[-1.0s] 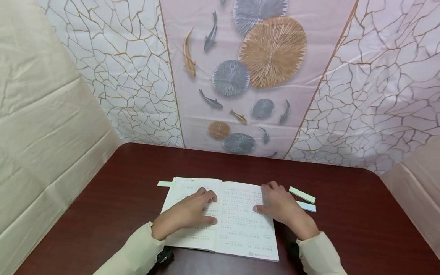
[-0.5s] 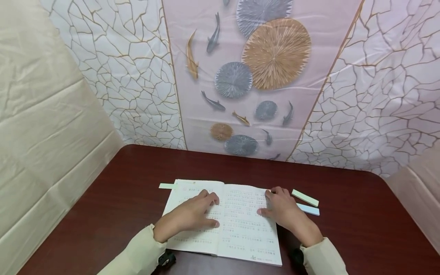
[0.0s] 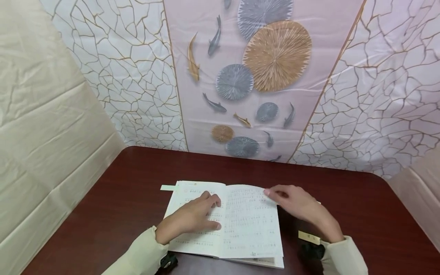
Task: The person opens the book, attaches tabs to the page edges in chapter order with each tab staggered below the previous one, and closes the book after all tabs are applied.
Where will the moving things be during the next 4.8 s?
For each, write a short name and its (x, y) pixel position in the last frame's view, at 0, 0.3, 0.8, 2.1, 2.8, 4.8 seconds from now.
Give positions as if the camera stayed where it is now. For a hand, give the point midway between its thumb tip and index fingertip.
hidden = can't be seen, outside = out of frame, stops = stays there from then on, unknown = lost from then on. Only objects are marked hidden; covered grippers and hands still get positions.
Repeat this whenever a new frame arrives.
left hand: (224, 216) (224, 216) (231, 189) (182, 218) (219, 211) (217, 207)
right hand: (269, 191) (276, 175) (244, 200) (223, 228) (223, 229) unknown

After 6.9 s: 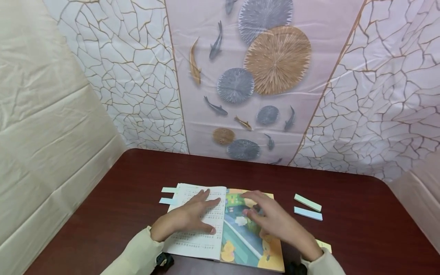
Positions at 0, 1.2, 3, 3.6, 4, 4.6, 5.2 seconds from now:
right hand: (245, 202) (267, 207) (247, 196) (221, 214) (217, 222) (219, 229) (219, 229)

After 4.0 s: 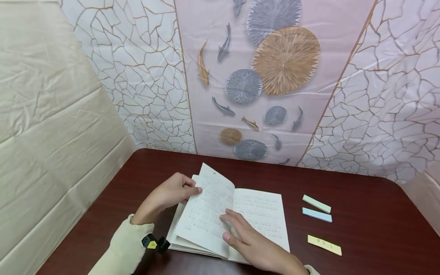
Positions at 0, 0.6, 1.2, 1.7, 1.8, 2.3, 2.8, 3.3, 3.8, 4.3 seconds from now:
left hand: (203, 194) (191, 204) (200, 197) (222, 208) (224, 211) (228, 216) stops
right hand: (225, 221) (227, 228) (227, 228) (230, 226) (230, 226) (230, 227) (243, 211) (271, 198) (275, 206) (274, 204)

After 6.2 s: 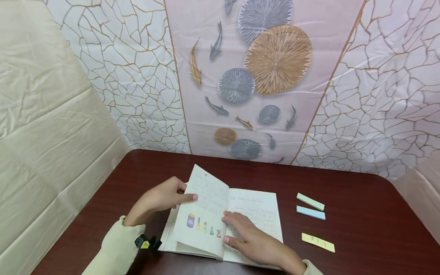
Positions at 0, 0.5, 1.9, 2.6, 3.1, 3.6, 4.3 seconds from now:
left hand: (200, 199) (187, 208) (222, 216) stops
right hand: (226, 226) (225, 229) (227, 233) (226, 229) (253, 202) (265, 204) (264, 205)

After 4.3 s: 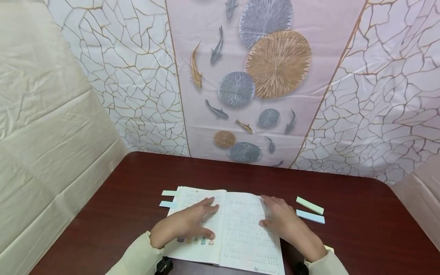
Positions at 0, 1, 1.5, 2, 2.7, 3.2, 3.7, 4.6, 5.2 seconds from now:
right hand: (264, 208) (263, 207) (265, 207) (264, 208) (272, 182) unknown

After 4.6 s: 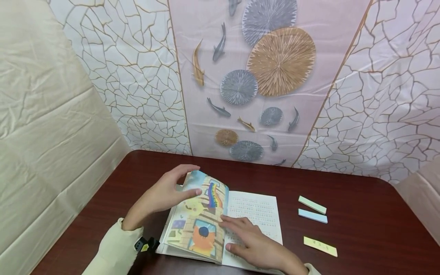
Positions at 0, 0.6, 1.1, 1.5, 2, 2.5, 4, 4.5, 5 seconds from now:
left hand: (205, 180) (219, 215) (224, 218) (225, 218) unknown
right hand: (224, 232) (221, 234) (221, 235) (239, 215) (269, 201) (268, 208) (274, 181) unknown

